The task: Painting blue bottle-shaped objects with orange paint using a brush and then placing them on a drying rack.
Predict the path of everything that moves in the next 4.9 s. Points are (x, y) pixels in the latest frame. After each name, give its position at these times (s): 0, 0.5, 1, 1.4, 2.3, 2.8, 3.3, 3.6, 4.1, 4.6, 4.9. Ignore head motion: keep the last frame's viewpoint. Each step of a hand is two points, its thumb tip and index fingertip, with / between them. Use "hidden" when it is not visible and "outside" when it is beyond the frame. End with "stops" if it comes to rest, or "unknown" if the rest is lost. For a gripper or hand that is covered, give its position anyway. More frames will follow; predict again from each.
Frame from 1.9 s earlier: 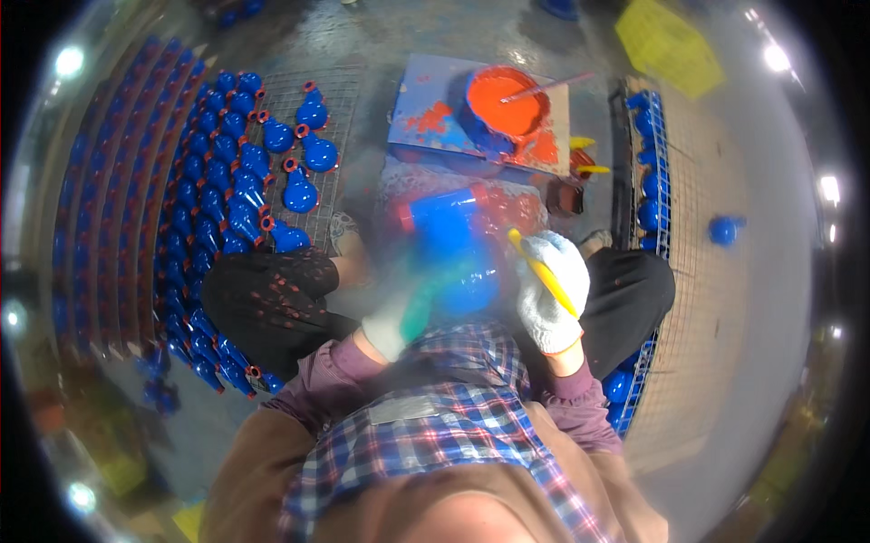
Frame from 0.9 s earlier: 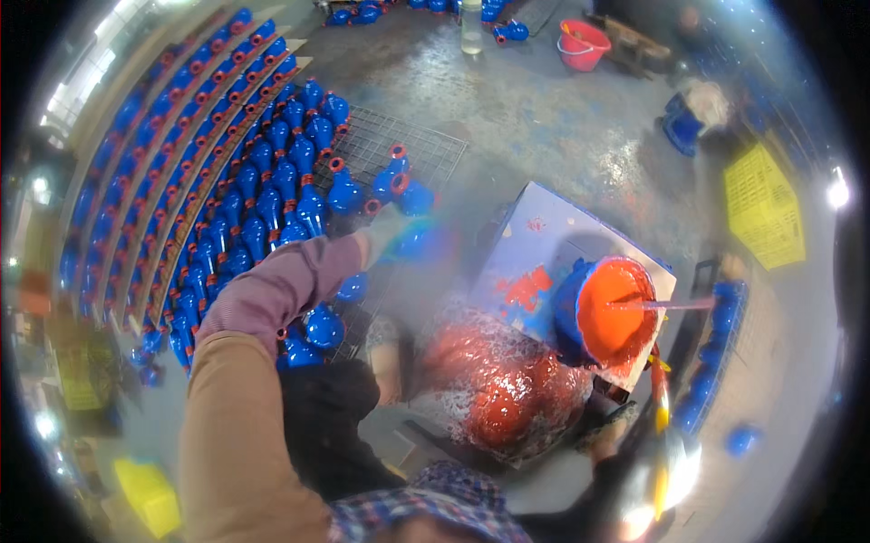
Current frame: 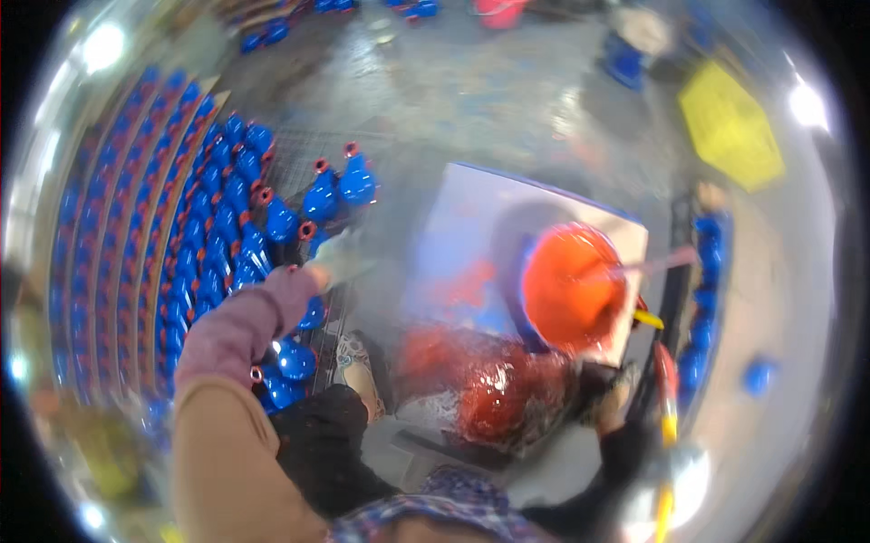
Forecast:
blue bottle-shaped casting: (759, 376) (759, 376) (759, 376) (749, 349) outside (459, 506) (397, 469) (408, 440) (419, 433) (439, 461) (473, 477)
yellow-handled paintbrush: (667, 434) (732, 433) (770, 364) (777, 334) (737, 477) (613, 466) (612, 399) (606, 302) (594, 302) (610, 436) (556, 435)
left hand: (375, 265)/(359, 233) (362, 259)/(356, 248) (339, 221)/(328, 211) (237, 263)/(221, 256) (401, 480)/(407, 401) (444, 492)/(469, 476) (376, 450)/(412, 423) (383, 432)/(410, 416) (395, 433)/(415, 421) (407, 467)/(430, 463) (435, 478)/(473, 501)
right hand: (626, 458)/(644, 463) (704, 441)/(728, 426) (756, 364)/(765, 355) (766, 325)/(776, 326) (664, 491)/(701, 489) (609, 470)/(614, 432) (621, 403)/(622, 380) (601, 308)/(610, 292) (588, 305)/(598, 292) (635, 434)/(617, 415) (557, 440)/(554, 417)

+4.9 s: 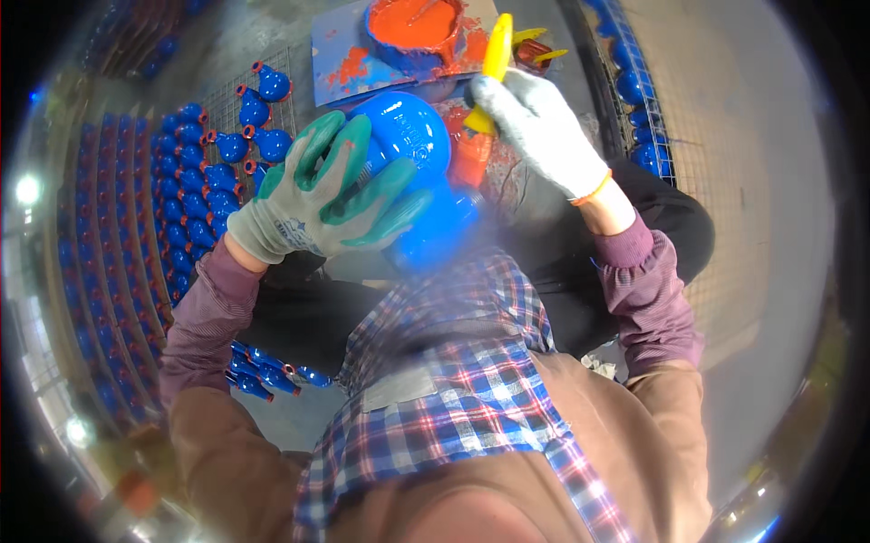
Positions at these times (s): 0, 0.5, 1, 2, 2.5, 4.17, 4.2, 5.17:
blue bottle-shaped casting: (415, 170) (411, 171) (399, 176) (389, 179) (423, 204) (419, 214) (419, 214) (389, 212)
yellow-handled paintbrush: (485, 106) (515, 112) (528, 96) (545, 160) (493, 173) (530, 136) (524, 131) (512, 205)
left hand: (383, 198)/(422, 190) (386, 197)/(419, 180) (368, 199)/(399, 189) (373, 213)/(369, 160) (413, 209)/(409, 193) (389, 243)/(395, 210) (392, 243)/(399, 208) (312, 202)/(349, 182)
right hand: (477, 94)/(479, 100) (499, 132)/(497, 112) (522, 95)/(510, 94) (534, 166)/(531, 144) (481, 177)/(486, 155) (517, 149)/(519, 127) (510, 140)/(512, 119) (496, 206)/(486, 185)

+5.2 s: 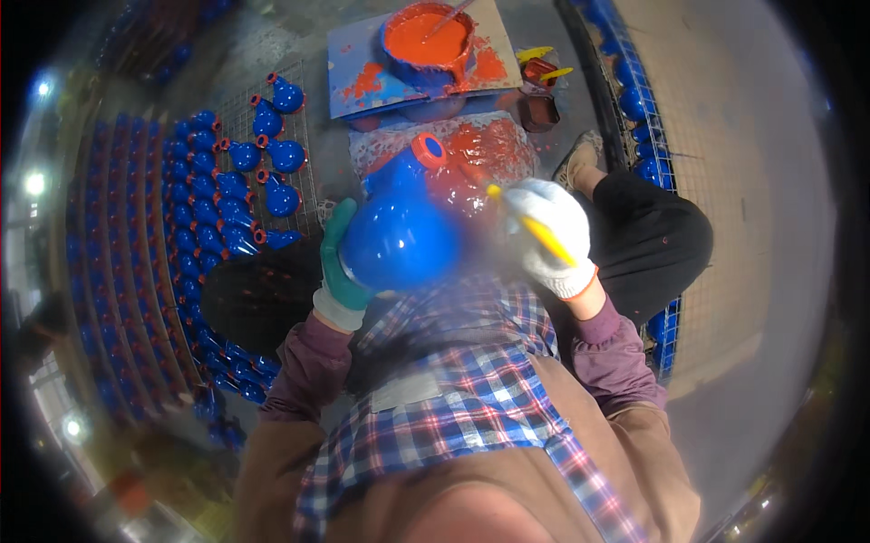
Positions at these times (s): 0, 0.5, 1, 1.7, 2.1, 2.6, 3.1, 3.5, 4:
blue bottle-shaped casting: (401, 224) (394, 220) (377, 195) (339, 144) (287, 166) (345, 139) (356, 87) (332, 90) (341, 83)
yellow-handled paintbrush: (521, 217) (522, 185) (576, 145) (575, 112) (570, 121) (575, 123) (557, 105) (553, 98) (557, 93)
left hand: (327, 211)/(363, 193) (321, 214)/(368, 199) (322, 185)/(404, 158) (280, 159)/(348, 131) (225, 175)/(335, 109) (285, 147)/(363, 90) (298, 69)/(372, 71) (297, 82)/(341, 66) (326, 97)/(351, 77)
right hand: (506, 219)/(496, 198) (514, 197)/(520, 173) (582, 156)/(587, 133) (585, 122)/(588, 101) (578, 128)/(580, 109) (582, 130)/(584, 109) (568, 104)/(564, 93) (563, 97)/(558, 87) (564, 91)/(565, 81)

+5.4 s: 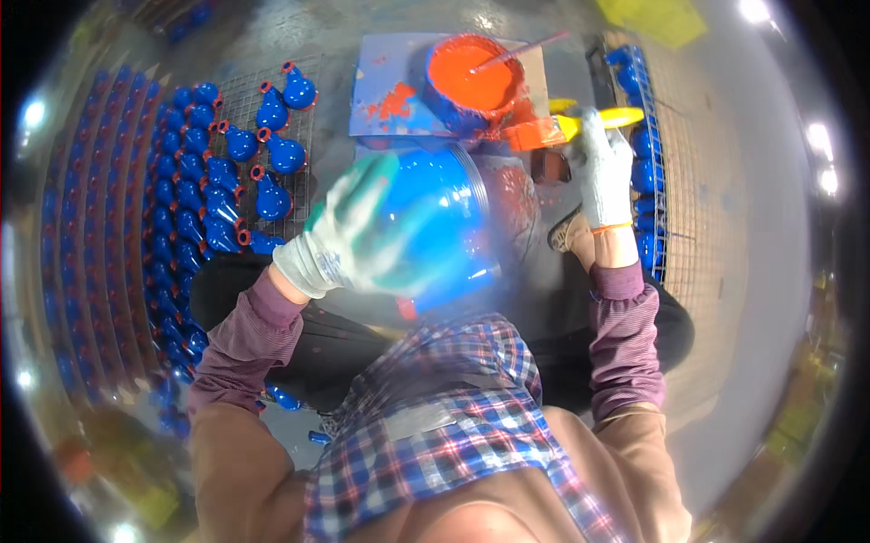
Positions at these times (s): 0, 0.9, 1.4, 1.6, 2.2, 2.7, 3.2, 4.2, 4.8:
blue bottle-shaped casting: (438, 224) (438, 255) (389, 217) (395, 190) (412, 181) (417, 208) (444, 226) (417, 205) (422, 211)
yellow-handled paintbrush: (571, 128) (568, 171) (566, 198) (550, 217) (531, 243) (562, 135) (482, 158) (563, 245) (508, 215)
left hand: (414, 252)/(451, 245) (412, 263)/(440, 247) (401, 248)/(385, 196) (392, 236)/(402, 200) (362, 143)/(412, 155) (408, 221)/(400, 160) (417, 242)/(448, 241) (401, 222)/(404, 169) (426, 225)/(425, 191)
right hand: (585, 115)/(571, 121) (550, 173)/(544, 153) (526, 202)/(545, 182) (520, 215)/(528, 193) (518, 260)/(525, 231) (562, 129)/(559, 125) (475, 174)/(474, 162) (553, 247)/(559, 226) (499, 227)/(511, 206)

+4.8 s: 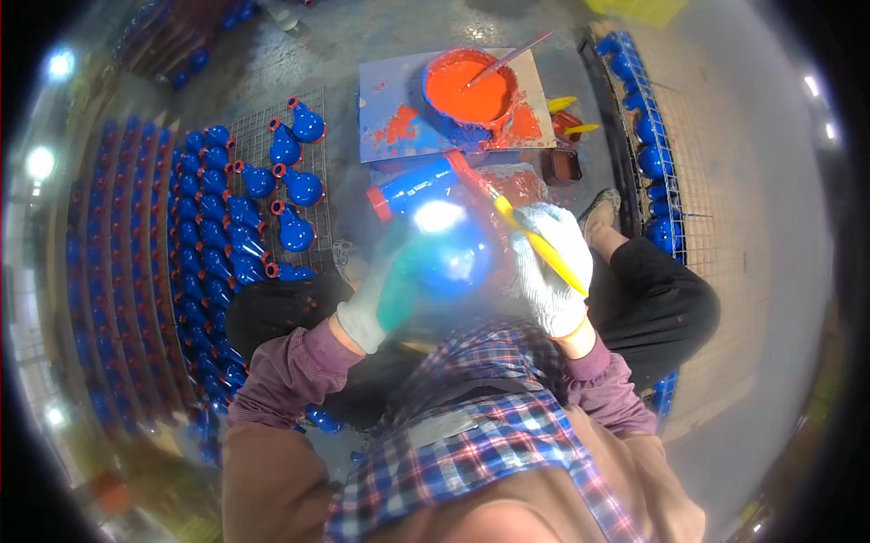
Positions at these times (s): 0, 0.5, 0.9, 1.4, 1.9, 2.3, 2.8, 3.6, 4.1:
blue bottle-shaped casting: (438, 231) (422, 236) (390, 261) (431, 263) (447, 254) (424, 254) (264, 201) (308, 333) (328, 365)
yellow-handled paintbrush: (519, 225) (511, 214) (541, 223) (593, 205) (568, 198) (560, 232) (570, 162) (558, 149) (555, 78)
left hand: (442, 245)/(438, 211) (360, 211)/(448, 229) (382, 235)/(443, 253) (379, 255)/(415, 242) (434, 280)/(433, 234) (401, 222)/(432, 210) (185, 222)/(255, 164) (295, 327)/(306, 315) (311, 360)/(331, 350)
right hand: (512, 239)/(520, 217) (520, 244)/(526, 216) (552, 250)/(563, 227) (602, 209)/(605, 191) (557, 206)/(571, 185) (548, 247)/(558, 230) (566, 175)/(558, 151) (548, 154)/(537, 130) (550, 71)/(555, 69)

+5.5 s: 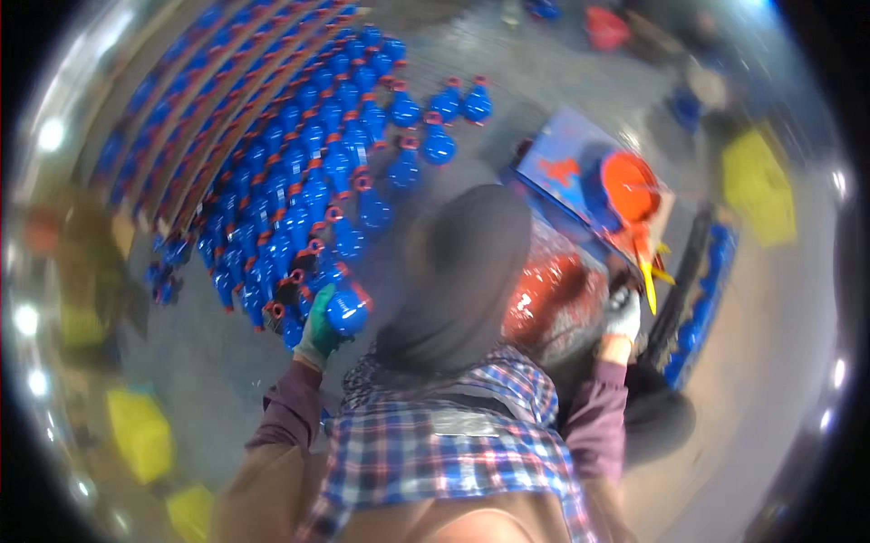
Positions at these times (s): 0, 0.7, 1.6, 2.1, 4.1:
blue bottle-shaped casting: (343, 303) (312, 323) (298, 358) (298, 362) (305, 370)
left hand: (331, 285)/(352, 290) (298, 313)/(317, 305) (268, 355)/(293, 345) (269, 356)/(286, 341) (283, 367)/(296, 351)
right hand: (637, 291)/(634, 290) (568, 111)/(569, 102) (424, 41)/(410, 2) unknown

